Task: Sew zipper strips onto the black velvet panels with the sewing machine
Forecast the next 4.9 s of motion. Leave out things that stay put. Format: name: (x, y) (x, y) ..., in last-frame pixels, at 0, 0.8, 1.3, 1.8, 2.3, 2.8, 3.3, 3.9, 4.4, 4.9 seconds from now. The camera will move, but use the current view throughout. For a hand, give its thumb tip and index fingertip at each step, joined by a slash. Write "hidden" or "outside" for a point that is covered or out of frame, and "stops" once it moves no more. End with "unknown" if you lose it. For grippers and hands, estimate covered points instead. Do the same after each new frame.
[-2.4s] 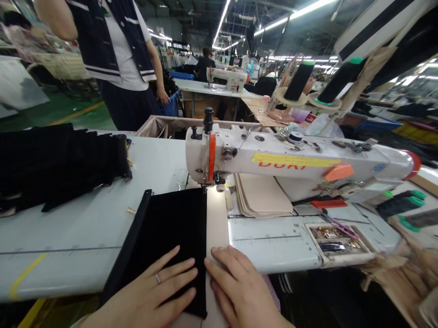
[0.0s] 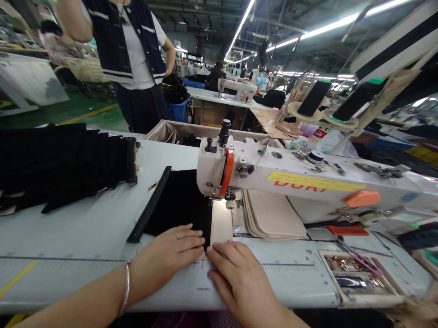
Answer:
black velvet panel with zipper: (177, 205) (180, 179) (181, 174) (181, 172) (181, 173) (187, 162) hidden hidden hidden hidden
beige fabric panel: (221, 221) (219, 205) (219, 204) (219, 203) (217, 206) hidden hidden hidden hidden hidden
beige fabric panel: (274, 214) (274, 214) (274, 214) (274, 214) (274, 214) (274, 214) (274, 214) (272, 211) (215, 290) (207, 265)
left hand: (191, 255)/(206, 255) (197, 213)/(208, 215) (200, 204)/(209, 208) (200, 203)/(209, 207) (193, 202)/(204, 203) (179, 162)/(178, 162) unknown
right hand: (214, 273)/(205, 253) (212, 232)/(210, 212) (211, 228)/(209, 211) (212, 225)/(209, 209) (213, 227)/(207, 210) (215, 226)/(210, 208) (221, 232)/(211, 226) (281, 226)/(271, 214) unknown

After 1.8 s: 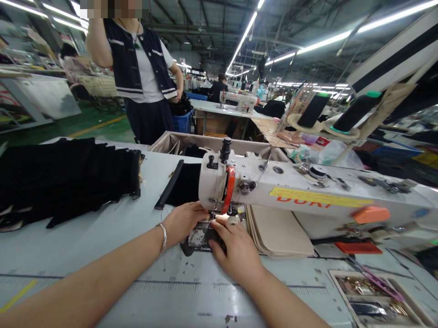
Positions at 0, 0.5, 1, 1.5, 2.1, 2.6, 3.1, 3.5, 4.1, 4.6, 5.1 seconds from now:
black velvet panel with zipper: (183, 186) (183, 186) (190, 174) hidden hidden hidden hidden hidden hidden hidden hidden
beige fabric panel: (281, 231) (281, 231) (281, 231) (281, 231) (276, 226) (217, 317) (209, 287) (209, 279) (204, 290) (207, 271) (207, 273)
left hand: (202, 217)/(211, 221) (195, 216)/(207, 217) (182, 175)/(181, 174) unknown
right hand: (215, 242)/(212, 224) (216, 244)/(210, 225) (218, 242)/(212, 222) (224, 250)/(213, 243) (286, 244)/(275, 230) unknown

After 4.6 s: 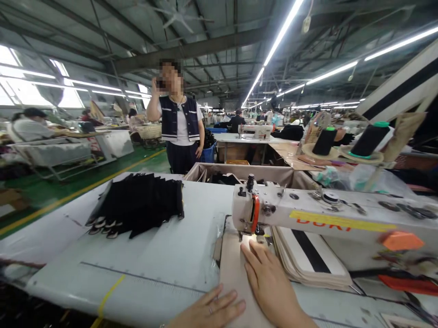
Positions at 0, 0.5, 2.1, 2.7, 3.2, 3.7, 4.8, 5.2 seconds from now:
beige fabric panel: (241, 287) (242, 288) (233, 262) (240, 299) (243, 309) (243, 313) (262, 323) (260, 322)
black velvet panel with zipper: hidden hidden (143, 204) (158, 241) (176, 284) (170, 278) (217, 302) (217, 301)
left hand: outside/(248, 318) outside (149, 204)/(147, 202) unknown

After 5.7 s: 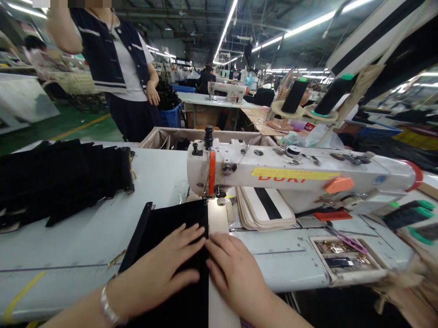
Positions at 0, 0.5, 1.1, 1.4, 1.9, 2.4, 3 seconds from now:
beige fabric panel: (218, 255) (220, 256) (219, 253) (218, 242) (218, 233) (217, 222) (217, 212)
black velvet panel with zipper: (168, 255) (167, 261) (161, 251) (161, 240) (167, 231) (173, 215) (175, 197)
left hand: (192, 273)/(206, 242) outside (191, 277)/(213, 260) (192, 259)/(212, 245) (184, 288)/(203, 285) (190, 266)/(205, 265) (191, 236)/(205, 233)
right hand: (212, 261)/(205, 242) outside/(204, 302) (212, 309)/(203, 305) (212, 300)/(203, 288) (208, 290)/(204, 275) (214, 272)/(204, 257) (212, 244)/(204, 229)

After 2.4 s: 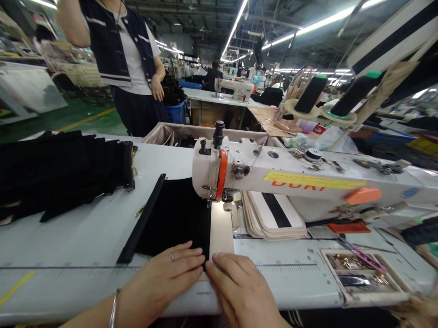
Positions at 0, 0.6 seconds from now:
beige fabric panel: (222, 228) (221, 216)
black velvet panel with zipper: (174, 217) (177, 197)
left hand: (191, 277)/(207, 276) (192, 241)/(208, 238)
right hand: (216, 285)/(206, 266) (215, 251)/(207, 234)

